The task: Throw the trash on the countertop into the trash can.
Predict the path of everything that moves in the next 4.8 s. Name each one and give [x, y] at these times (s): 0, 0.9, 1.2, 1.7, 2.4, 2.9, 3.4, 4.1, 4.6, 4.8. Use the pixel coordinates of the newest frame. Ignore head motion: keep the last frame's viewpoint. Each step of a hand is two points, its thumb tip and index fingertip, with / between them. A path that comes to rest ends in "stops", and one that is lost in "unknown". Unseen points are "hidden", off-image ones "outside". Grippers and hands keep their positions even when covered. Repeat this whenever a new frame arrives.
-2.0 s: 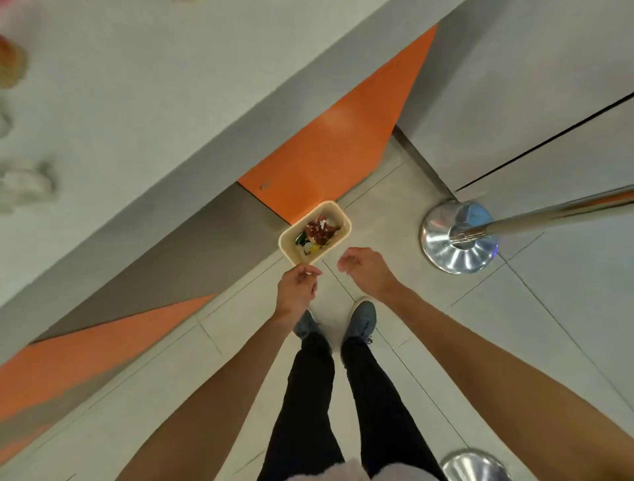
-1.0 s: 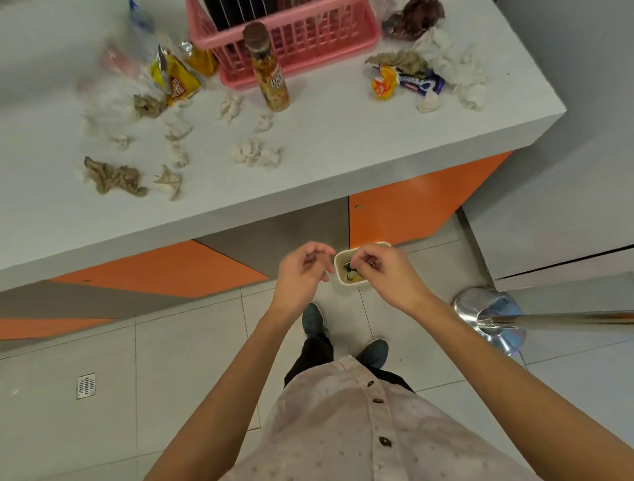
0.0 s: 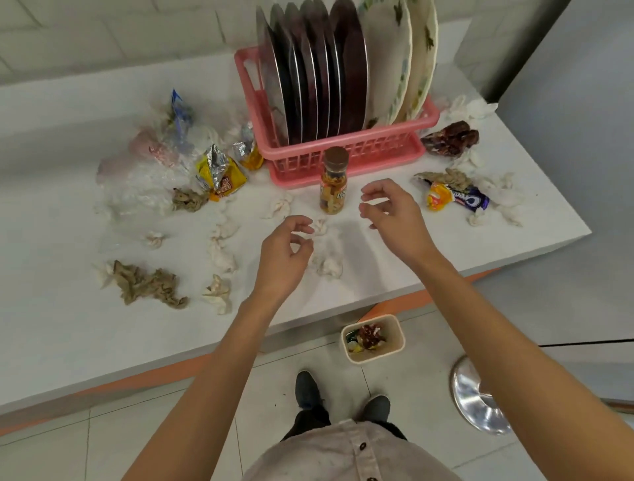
small orange bottle with brown cap: [334, 183] [336, 189] [337, 190] [340, 190] [416, 249] [437, 317] [423, 345] [404, 366] [408, 365] [400, 365]
crumpled white tissue: [280, 206] [286, 199] [283, 208] [283, 204] [380, 241] [423, 300] [416, 330] [381, 338] stops
left hand: [308, 242]/[312, 223] [286, 203]/[293, 183] [273, 219]/[290, 198] [287, 209]/[290, 200] [381, 242]/[398, 231] [418, 305]/[435, 308] [405, 337]/[421, 338] [380, 346]/[384, 343] [375, 343]/[376, 345] [373, 345]/[379, 346]
right hand: [363, 205]/[363, 194] [331, 175]/[334, 154] [331, 175]/[334, 153] [337, 176]/[339, 156] [438, 220]/[444, 205] [478, 303]/[484, 286] [456, 346]/[468, 331] [424, 362]/[432, 353] [426, 364]/[434, 356] [420, 361]/[427, 354]

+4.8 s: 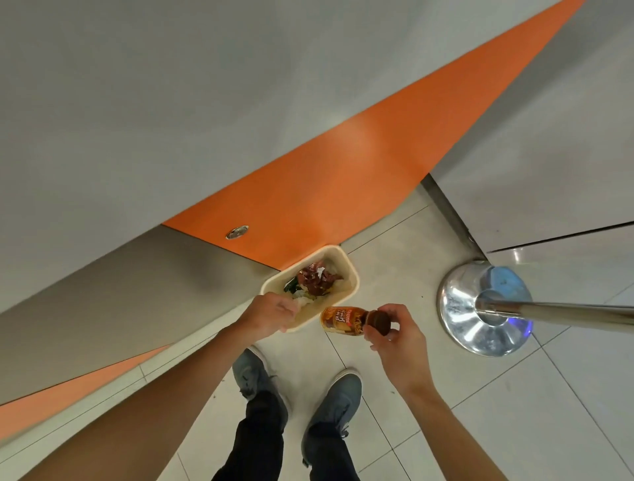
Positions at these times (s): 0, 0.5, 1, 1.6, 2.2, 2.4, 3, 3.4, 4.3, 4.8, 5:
small orange bottle with brown cap: [353, 320] [315, 300] stops
left hand: [288, 314]/[297, 314] [278, 309]/[285, 308] [264, 325]/[273, 328] [213, 378]/[237, 381] unknown
right hand: [366, 328]/[375, 314] [315, 302]/[323, 287] [305, 325]/[303, 313] [261, 395]/[252, 395] unknown

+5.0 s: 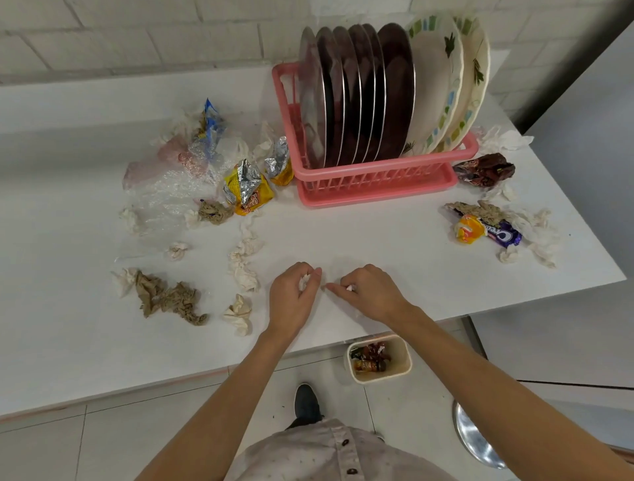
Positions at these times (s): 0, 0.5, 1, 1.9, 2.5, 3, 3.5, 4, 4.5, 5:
crumpled white tissue wad: [306, 279] [314, 302] [383, 369] [394, 395] [374, 372] [360, 362] stops
crumpled white tissue ball: [350, 288] [371, 304] [453, 372] [464, 410] [420, 377] [400, 360] [395, 353] stops
small white tissue scrap: [350, 288] [371, 304] [451, 371] [461, 410] [418, 377] [398, 359] hidden hidden hidden hidden
left hand: [316, 268]/[315, 283] [327, 289]/[319, 312] [408, 361]/[408, 386] [418, 403]/[417, 405] [387, 368]/[382, 366] [373, 358]/[368, 352] [367, 354]/[367, 351] [384, 372]/[386, 370] [391, 396]/[400, 402] [421, 455]/[440, 456]
right hand: [327, 282]/[350, 303] [357, 311]/[368, 314] [424, 374]/[451, 386] [448, 417]/[456, 418] [411, 382]/[413, 379] [393, 364]/[394, 359] [394, 353]/[399, 356] [402, 376]/[400, 378] [422, 403]/[423, 407] [452, 470]/[449, 473]

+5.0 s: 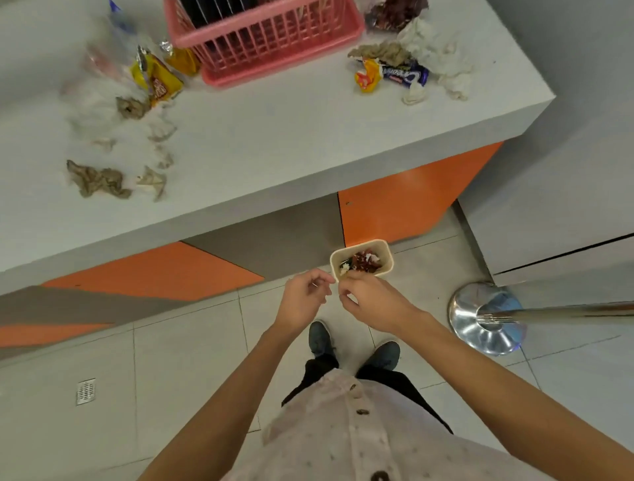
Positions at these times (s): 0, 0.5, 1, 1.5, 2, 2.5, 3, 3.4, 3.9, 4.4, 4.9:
large crumpled brown paper: [109, 182] [109, 182] [109, 182] [109, 182] [129, 193] [130, 194] [93, 179] [111, 188] [136, 201] [220, 216] [312, 256]
small crumpled brown paper: [82, 178] [82, 178] [82, 178] [82, 178] [82, 178] [82, 178] [82, 178] [98, 181] [124, 196] [212, 212] [310, 253]
stained off-white tissue: [152, 181] [152, 181] [152, 181] [152, 181] [149, 195] [163, 199] [165, 195] [165, 195] [169, 185] [236, 199] [349, 237]
left hand: [320, 286]/[335, 284] [275, 305]/[287, 296] [187, 251]/[193, 239] [108, 201]/[104, 186] [130, 196]/[125, 180] [124, 192]/[124, 186] [86, 168]/[80, 174] [99, 182]/[89, 171] [121, 184]/[111, 193] [199, 205]/[192, 203] [311, 245]/[315, 240]
right hand: [342, 292]/[343, 297] [316, 297]/[314, 297] [236, 253]/[232, 255] [154, 199]/[144, 175] [149, 199]/[141, 186] [157, 201]/[156, 194] [148, 191]/[162, 194] [149, 188]/[165, 194] [153, 187]/[161, 194] [227, 209]/[224, 209] [333, 248]/[336, 235]

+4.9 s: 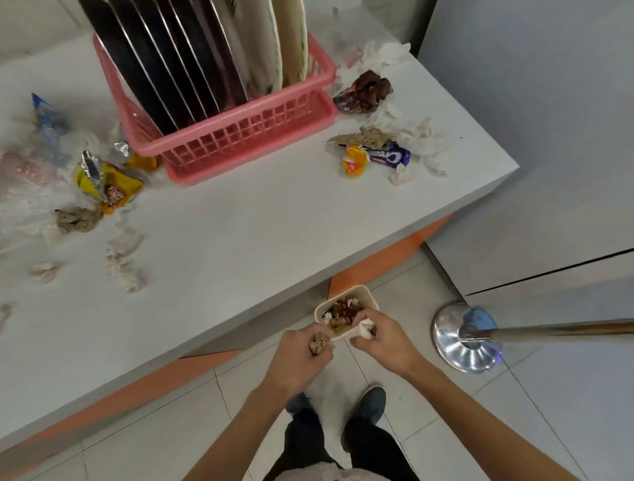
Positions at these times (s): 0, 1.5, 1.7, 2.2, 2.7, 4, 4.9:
large crumpled brown paper: [319, 343] [327, 315] [334, 318] [334, 318] [334, 318] hidden hidden
small crumpled brown paper: [319, 343] [327, 315] [334, 318] [334, 318] [334, 318] hidden hidden
stained off-white tissue: [368, 328] [372, 320] [369, 313] [363, 299] [363, 299] hidden hidden
left hand: [331, 348]/[335, 343] [344, 316]/[340, 305] [346, 323]/[339, 303] [348, 326]/[347, 317] [342, 327]/[345, 320] [153, 343]/[130, 307] [83, 334]/[63, 305]
right hand: [352, 343]/[352, 328] [367, 322]/[368, 316] [365, 317]/[366, 311] [364, 314]/[375, 303] [355, 333]/[354, 322] [179, 316]/[172, 281] [113, 287]/[104, 236]

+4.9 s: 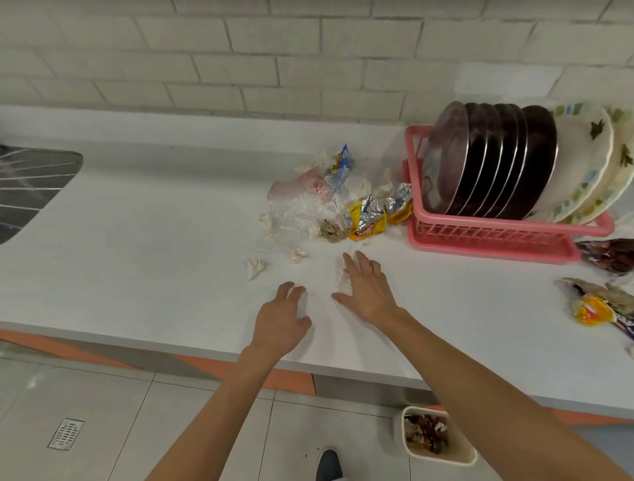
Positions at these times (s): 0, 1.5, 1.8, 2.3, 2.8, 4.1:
long clump of white tissue: [345, 275] [363, 276] [359, 276] [355, 279] [357, 285] [538, 475]
small white tissue ball: [298, 256] [302, 286] [293, 285] [246, 265] [262, 280] [492, 453]
pointed white tissue scrap: [256, 268] [256, 268] [256, 268] [246, 265] [262, 280] [484, 450]
left hand: [305, 315]/[301, 286] [302, 290]/[302, 281] [291, 290]/[291, 285] [263, 264]/[246, 262] [273, 277]/[267, 284] [515, 472]/[511, 468]
right hand: [334, 293]/[347, 254] [347, 272]/[360, 288] [351, 271]/[360, 290] [346, 290]/[350, 284] [349, 295]/[349, 295] outside

